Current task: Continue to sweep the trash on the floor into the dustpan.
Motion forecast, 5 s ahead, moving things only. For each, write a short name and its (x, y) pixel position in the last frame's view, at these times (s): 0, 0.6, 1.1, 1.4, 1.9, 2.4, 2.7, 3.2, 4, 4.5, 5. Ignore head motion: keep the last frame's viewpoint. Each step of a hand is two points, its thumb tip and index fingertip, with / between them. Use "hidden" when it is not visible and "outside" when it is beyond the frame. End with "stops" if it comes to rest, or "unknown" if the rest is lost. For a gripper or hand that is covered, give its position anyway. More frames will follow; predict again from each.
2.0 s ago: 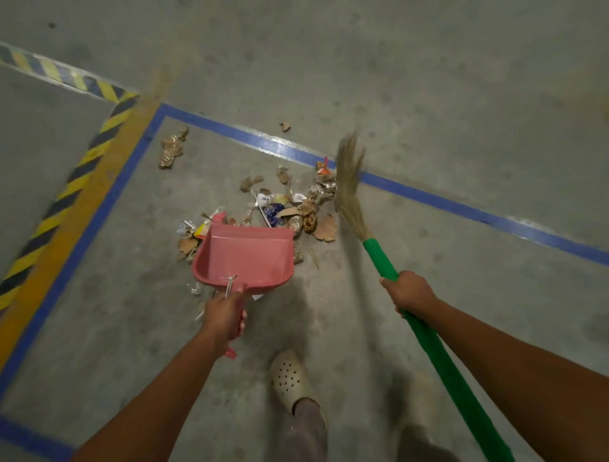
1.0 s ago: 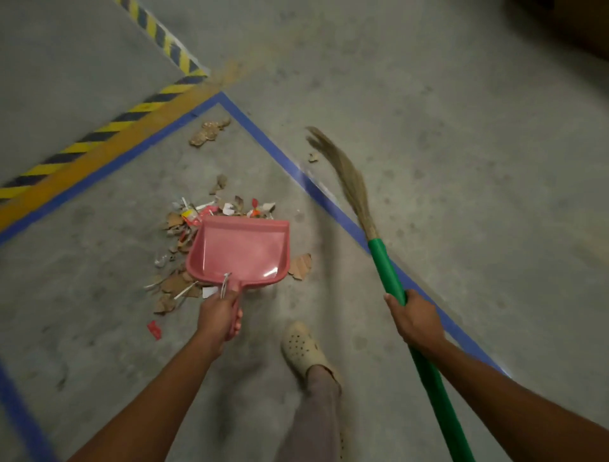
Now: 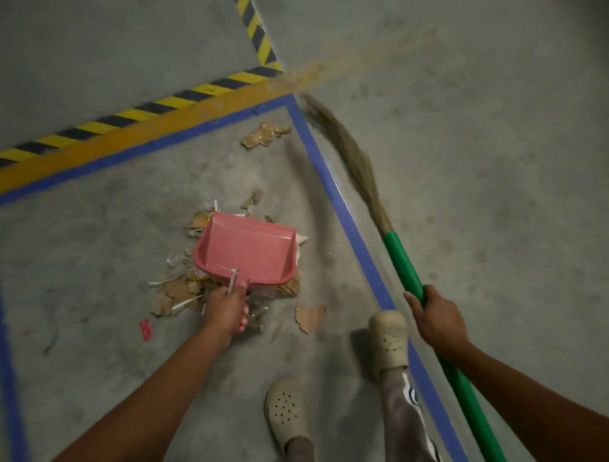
pink plastic dustpan: (246, 251) (243, 221) (225, 242) (209, 252) (187, 315) (194, 373) (216, 403) (252, 351) (245, 335) (258, 371) (316, 420)
grass broom with green handle: (398, 253) (344, 171) (353, 173) (310, 156) (283, 219) (345, 275) (360, 274) (333, 308) (334, 328) (370, 341) (412, 362)
pile of cardboard scraps and wrappers: (214, 267) (214, 267) (214, 267) (214, 267) (214, 267) (214, 267) (214, 267) (231, 292) (206, 304) (217, 335) (205, 344)
long torn cardboard scrap: (264, 135) (264, 135) (198, 173) (137, 212) stops
left hand: (244, 276)/(246, 299) (250, 241)/(261, 258) (236, 265)/(246, 284) (220, 273)/(232, 292) (203, 344)/(213, 360) (199, 413)/(202, 436) (211, 440)/outside (243, 373)/(245, 398) (241, 352)/(249, 366) (259, 392)/(262, 410) (314, 449)/outside
right hand: (406, 293)/(420, 301) (352, 185)/(364, 186) (391, 185)/(398, 178) (324, 167)/(336, 166) (314, 216)/(318, 206) (397, 294)/(408, 286) (385, 304)/(401, 306) (354, 330)/(366, 330) (367, 352)/(374, 343) (412, 370)/(422, 360) (444, 392)/(463, 398)

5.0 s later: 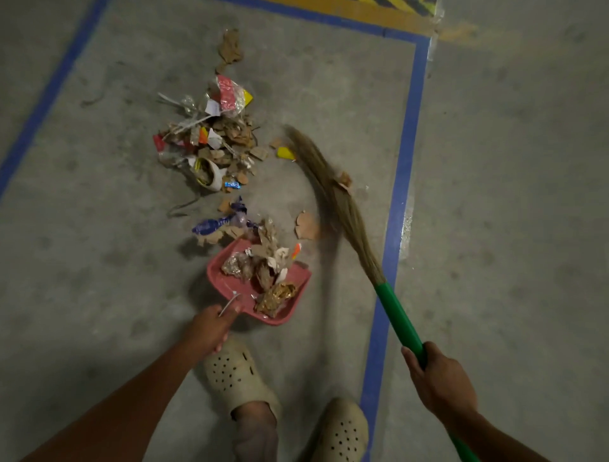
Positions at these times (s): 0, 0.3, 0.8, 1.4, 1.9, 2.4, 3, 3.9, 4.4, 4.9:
pink plastic dustpan: (259, 281) (272, 265) (223, 244) (165, 243) (160, 192) (176, 174) (109, 30) hidden hidden hidden
grass broom with green handle: (390, 300) (357, 309) (373, 256) (303, 235) (279, 192) (267, 202) (313, 106) hidden hidden hidden
pile of cardboard scraps and wrappers: (214, 148) (214, 148) (214, 148) (214, 148) (189, 137) (159, 132) (115, 42) hidden hidden hidden
left hand: (240, 298)/(230, 328) (262, 282)/(256, 308) (212, 276)/(207, 304) (146, 268)/(132, 293) (140, 204)/(124, 229) (167, 179)/(165, 204) (92, 62)/(108, 135) unknown
right hand: (405, 347)/(422, 365) (369, 348)/(383, 359) (387, 303)/(405, 320) (313, 267)/(328, 278) (289, 216)/(302, 226) (289, 227)/(303, 232) (374, 143)/(405, 169) unknown

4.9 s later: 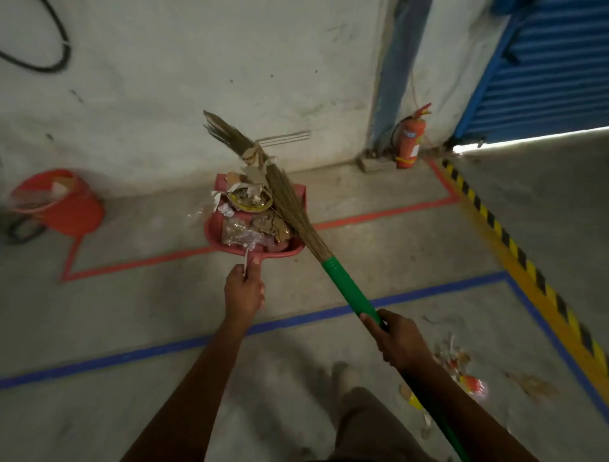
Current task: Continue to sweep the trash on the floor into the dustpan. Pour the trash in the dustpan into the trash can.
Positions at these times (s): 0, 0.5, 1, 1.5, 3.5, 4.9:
pink plastic dustpan: (256, 219) (166, 160) (84, 143) (6, 124) (3, 165) outside
grass broom with green handle: (339, 274) (244, 180) (162, 150) (86, 127) (28, 140) (7, 128)
pile of cardboard scraps and wrappers: (249, 208) (157, 161) (74, 146) outside (20, 170) (32, 175)
left hand: (257, 256)/(256, 279) (177, 187)/(180, 200) (98, 160)/(105, 172) (21, 139)/(30, 151) (1, 162)/(6, 167) outside
right hand: (362, 314)/(371, 329) (268, 196)/(281, 205) (184, 158)/(196, 164) (108, 132)/(121, 137) (36, 138)/(42, 136) (16, 127)/(22, 126)

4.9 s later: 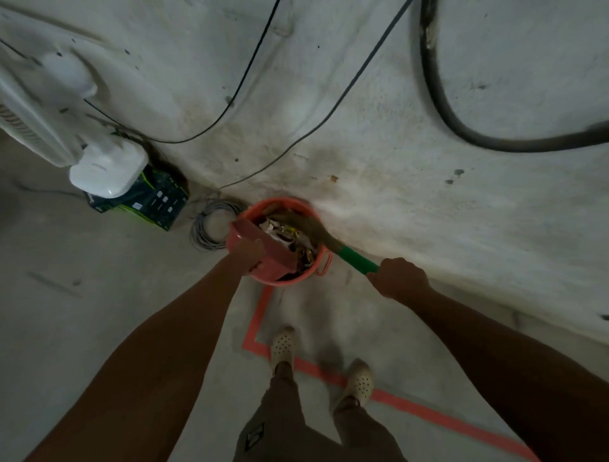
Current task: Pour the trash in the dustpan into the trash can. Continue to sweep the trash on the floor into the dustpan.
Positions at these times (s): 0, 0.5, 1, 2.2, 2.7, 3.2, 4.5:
pink plastic dustpan: (262, 251) (254, 254) (250, 313) outside hidden hidden outside
grass broom with green handle: (350, 256) (345, 268) (368, 378) outside hidden hidden outside
left hand: (259, 246)/(254, 242) (255, 246)/(244, 246) (259, 312)/(248, 317) outside unknown
right hand: (372, 270)/(386, 279) (368, 286)/(384, 295) (381, 406)/(392, 434) outside unknown

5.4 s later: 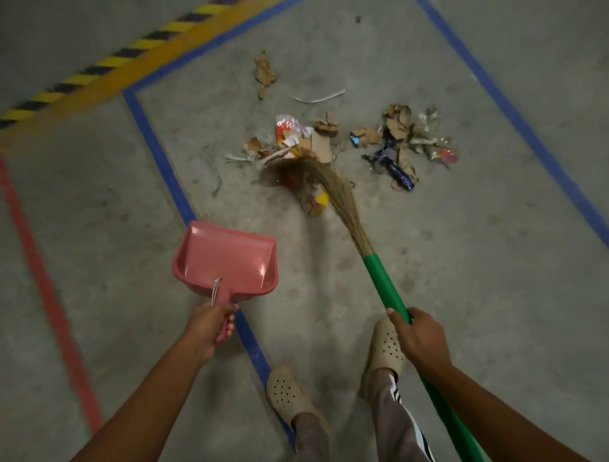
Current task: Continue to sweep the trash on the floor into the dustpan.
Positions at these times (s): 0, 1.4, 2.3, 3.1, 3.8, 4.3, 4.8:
pink plastic dustpan: (226, 260) (292, 160) (244, 160) (257, 160) (259, 155) (274, 121) outside
grass broom with green handle: (379, 274) (383, 215) (342, 204) (335, 201) (318, 195) (342, 184) (402, 189)
pile of cardboard scraps and wrappers: (319, 157) (323, 149) (309, 163) (290, 156) (271, 155) (278, 137) (302, 84)
long torn cardboard scrap: (265, 73) (265, 73) (265, 73) (265, 73) (257, 72) (248, 70) (248, 70)
left hand: (234, 313)/(233, 313) (277, 181)/(267, 195) (228, 161)/(215, 178) (243, 162)/(230, 178) (248, 155)/(235, 170) (262, 130)/(250, 161) (237, 24)/(217, 114)
right hand: (389, 308)/(397, 326) (384, 236)/(392, 249) (342, 224)/(346, 240) (346, 223)/(354, 231) (327, 212)/(333, 229) (353, 213)/(356, 237) (411, 280)/(394, 340)

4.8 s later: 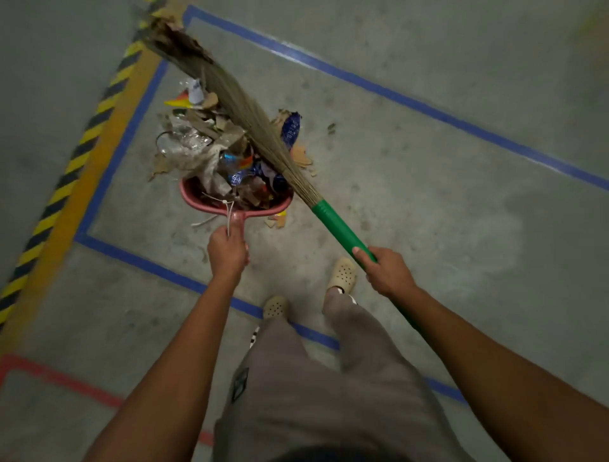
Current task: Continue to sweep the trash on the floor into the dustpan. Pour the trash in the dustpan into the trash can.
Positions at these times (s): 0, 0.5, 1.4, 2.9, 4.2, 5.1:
pink plastic dustpan: (236, 187) (201, 211) outside outside outside outside
grass broom with green handle: (330, 218) (322, 285) outside outside outside outside
pile of cardboard scraps and wrappers: (219, 157) (190, 161) outside outside outside outside
left hand: (237, 208)/(244, 239) (192, 245)/(197, 275) outside outside outside outside
right hand: (354, 248)/(363, 269) (341, 337)/(345, 369) outside outside outside outside

